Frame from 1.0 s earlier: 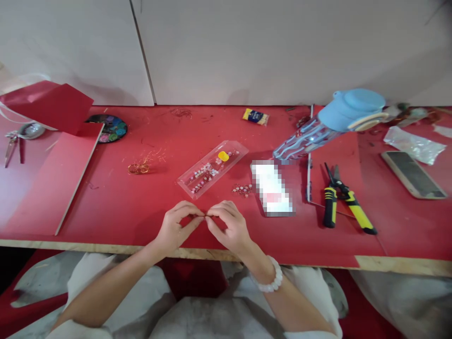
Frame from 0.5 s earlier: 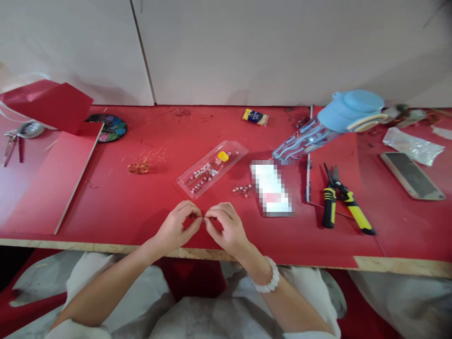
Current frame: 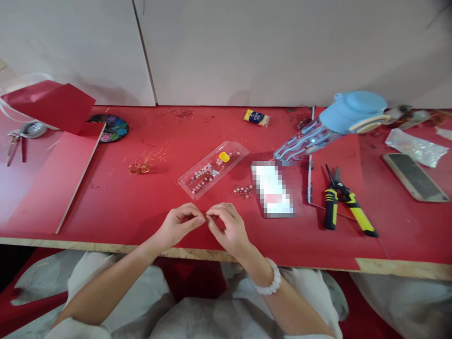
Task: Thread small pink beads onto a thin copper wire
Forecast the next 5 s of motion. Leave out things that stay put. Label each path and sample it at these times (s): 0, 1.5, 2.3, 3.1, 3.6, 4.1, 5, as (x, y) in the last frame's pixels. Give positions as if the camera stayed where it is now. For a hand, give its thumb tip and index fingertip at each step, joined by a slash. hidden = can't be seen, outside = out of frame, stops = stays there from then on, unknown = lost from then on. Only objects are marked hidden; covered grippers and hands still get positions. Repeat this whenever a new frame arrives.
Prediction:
left hand: (204, 218)/(203, 223) (201, 217)/(205, 216) (201, 221)/(203, 224) (198, 217)/(201, 220) (201, 219)/(201, 224) (202, 216)/(201, 223) (207, 229)/(210, 231)
right hand: (209, 217)/(207, 217) (213, 220)/(199, 203) (204, 227)/(206, 231) (211, 224)/(206, 215) (210, 219)/(207, 221) (205, 221)/(205, 218) (215, 217)/(220, 222)

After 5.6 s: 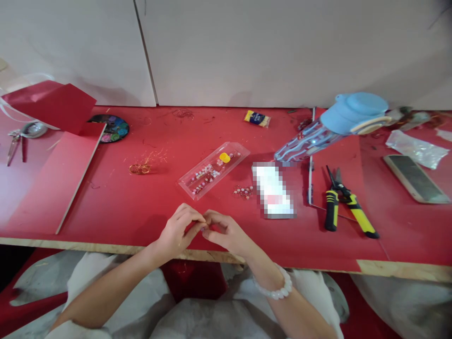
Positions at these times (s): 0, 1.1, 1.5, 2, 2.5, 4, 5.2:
right hand: (203, 231)/(206, 234) (211, 220)/(208, 217) (213, 218)/(212, 219) (219, 218)/(214, 221) (226, 210)/(222, 213) (206, 224)/(204, 218) (222, 222)/(226, 226)

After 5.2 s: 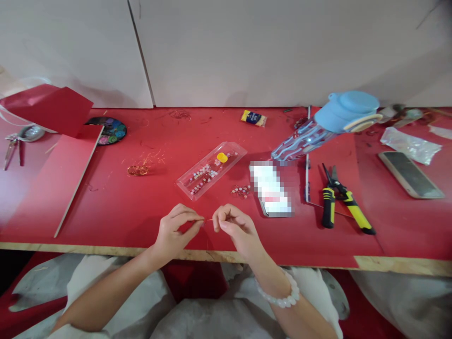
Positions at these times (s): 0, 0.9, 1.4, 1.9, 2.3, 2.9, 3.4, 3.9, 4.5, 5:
thin copper wire with pink beads: (207, 220) (201, 222) (206, 226) (202, 226) (204, 224) (204, 225) (206, 227) (208, 231) (205, 225) (205, 223)
right hand: (220, 222)/(223, 226) (208, 227)/(202, 227) (207, 222)/(208, 227) (215, 219)/(216, 207) (208, 224)/(206, 225) (206, 227)/(206, 224) (216, 223)/(218, 229) (214, 218)/(211, 220) (203, 229)/(203, 233) (209, 224)/(209, 227)

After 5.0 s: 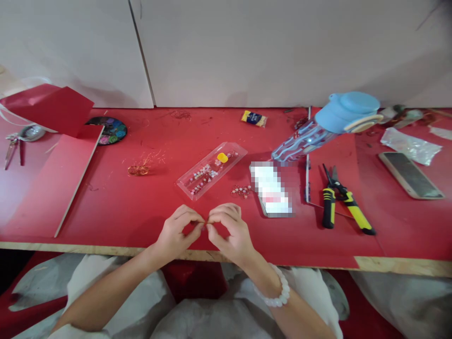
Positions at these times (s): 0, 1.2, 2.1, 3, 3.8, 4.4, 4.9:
left hand: (201, 223)/(203, 226) (202, 219)/(203, 222) (199, 223)/(203, 223) (202, 221)/(201, 225) (203, 220)/(202, 223) (204, 231)/(209, 233) (205, 229)/(206, 231)

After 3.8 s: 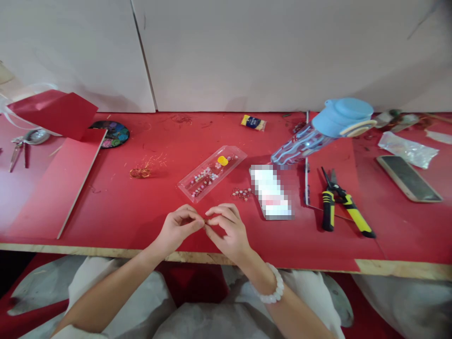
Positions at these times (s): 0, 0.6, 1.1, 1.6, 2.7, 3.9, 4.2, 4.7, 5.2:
thin copper wire with pink beads: (205, 223) (210, 229) (208, 234) (207, 226) (206, 224) (207, 223) (209, 227) (209, 232) (208, 232)
left hand: (204, 222)/(203, 224) (206, 232)/(210, 235) (206, 231)/(207, 233) (205, 226)/(206, 228) (203, 223)/(204, 226) (204, 225)/(206, 225) (203, 226)/(206, 227) (204, 230)/(209, 233) (209, 231)/(207, 232)
right hand: (206, 223)/(208, 228) (215, 223)/(215, 226) (214, 220)/(212, 224) (204, 229)/(204, 233) (210, 225)/(207, 228) (209, 224)/(208, 227) (215, 229)/(215, 232) (216, 225)/(216, 229) (213, 229)/(211, 233)

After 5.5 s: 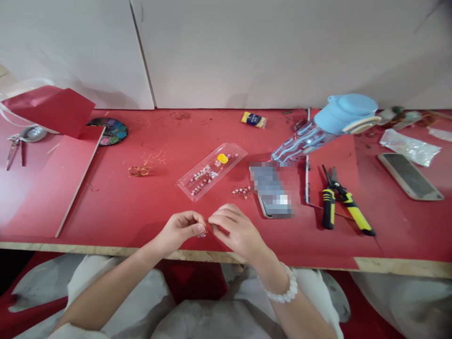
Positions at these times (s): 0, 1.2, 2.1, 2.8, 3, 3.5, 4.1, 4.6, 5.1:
thin copper wire with pink beads: (206, 231) (205, 222) (206, 223) (207, 228) (206, 228) (203, 221) (207, 222) (205, 226) (205, 229)
left hand: (206, 227)/(204, 229) (201, 220)/(202, 225) (203, 223)/(206, 227) (203, 226)/(206, 229) (202, 223)/(205, 227) (198, 218)/(201, 221) (199, 224)/(207, 221) (197, 224)/(205, 225) (193, 225)/(201, 227)
right hand: (213, 224)/(208, 227) (210, 221)/(205, 223) (213, 223)/(214, 226) (212, 223)/(208, 227) (209, 224)/(208, 229) (212, 223)/(204, 219) (210, 225)/(207, 226) (209, 228)/(207, 231) (210, 230)/(207, 235)

